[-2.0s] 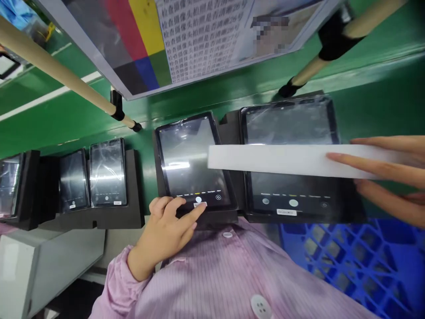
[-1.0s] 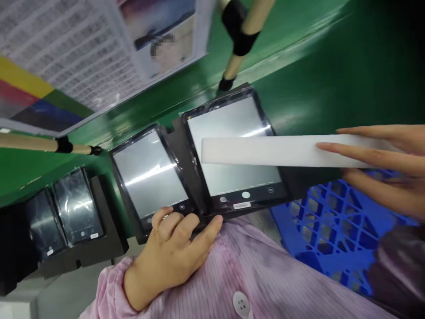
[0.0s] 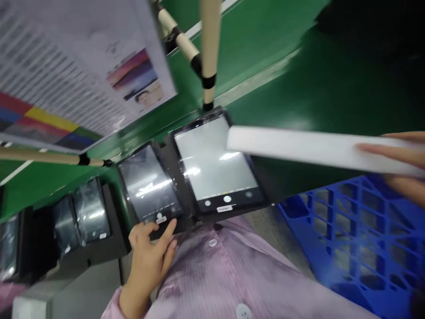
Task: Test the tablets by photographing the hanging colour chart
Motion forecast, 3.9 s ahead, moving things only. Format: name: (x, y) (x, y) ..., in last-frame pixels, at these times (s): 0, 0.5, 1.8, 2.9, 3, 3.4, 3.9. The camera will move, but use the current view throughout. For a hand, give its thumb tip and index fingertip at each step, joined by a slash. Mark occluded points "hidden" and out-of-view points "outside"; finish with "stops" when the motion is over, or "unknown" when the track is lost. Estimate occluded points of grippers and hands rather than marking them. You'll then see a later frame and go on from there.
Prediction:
white foam strip: (339, 151) (313, 136) (306, 139) stops
black tablet in plastic film: (150, 186) (150, 186) (115, 192) (107, 184) (107, 192) (119, 222) (155, 192)
left hand: (168, 235)/(174, 220) (174, 228)/(169, 209) (84, 254)/(88, 228) (111, 250)/(74, 221) (77, 257)/(76, 217) (91, 248)/(88, 217) (122, 205)/(121, 192)

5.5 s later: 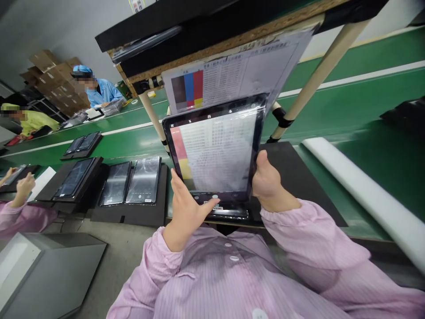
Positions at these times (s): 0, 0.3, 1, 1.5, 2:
black tablet in plastic film: (216, 152) (217, 151) (247, 169) (294, 181) (281, 177)
left hand: (214, 196)/(171, 168) (220, 197)/(171, 169) (202, 174)/(196, 161) (266, 179)/(251, 169) (218, 185)/(222, 176)
right hand: (261, 148)/(225, 155) (263, 146)/(224, 152) (325, 151)/(314, 105) (354, 140)/(311, 139) (293, 183)/(276, 178)

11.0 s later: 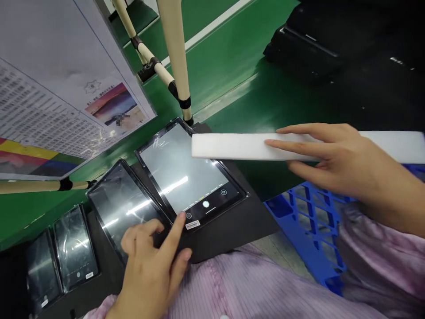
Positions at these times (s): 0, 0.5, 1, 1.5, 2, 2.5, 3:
white foam strip: (312, 146) (280, 153) (265, 159) (285, 201) stops
black tablet in plastic film: (126, 208) (126, 208) (126, 208) (130, 208) (122, 219) (100, 230) (97, 225)
left hand: (178, 245)/(183, 217) (152, 270)/(155, 248) (161, 257)/(157, 234) (134, 247)/(94, 227) (85, 248)/(100, 224) (67, 290)/(74, 251) (133, 257)/(59, 267)
right hand: (286, 155)/(266, 144) (288, 160)/(269, 146) (257, 163)/(270, 143) (217, 184)/(225, 143) (185, 210)/(184, 176) unknown

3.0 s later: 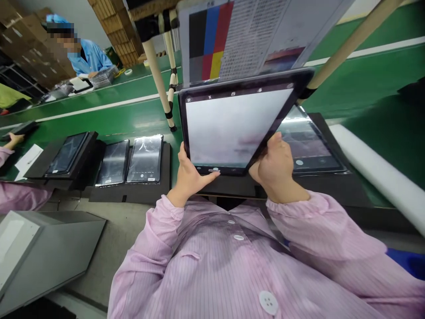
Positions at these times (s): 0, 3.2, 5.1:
black tablet in plastic film: (232, 126) (258, 189) (258, 189)
black tablet in plastic film: (305, 142) (240, 126) (306, 143)
left hand: (219, 173)/(181, 142) (237, 169)/(184, 137) (260, 140)/(242, 129)
right hand: (274, 129)/(258, 144) (306, 138)/(275, 115) unknown

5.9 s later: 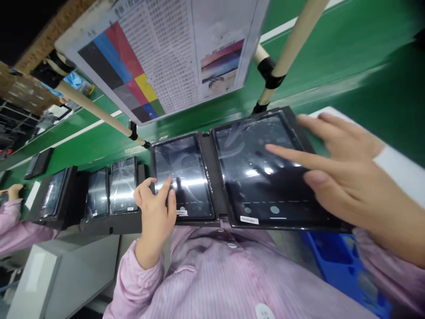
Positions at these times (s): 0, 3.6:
left hand: (170, 191)/(172, 178) (152, 256)/(162, 247)

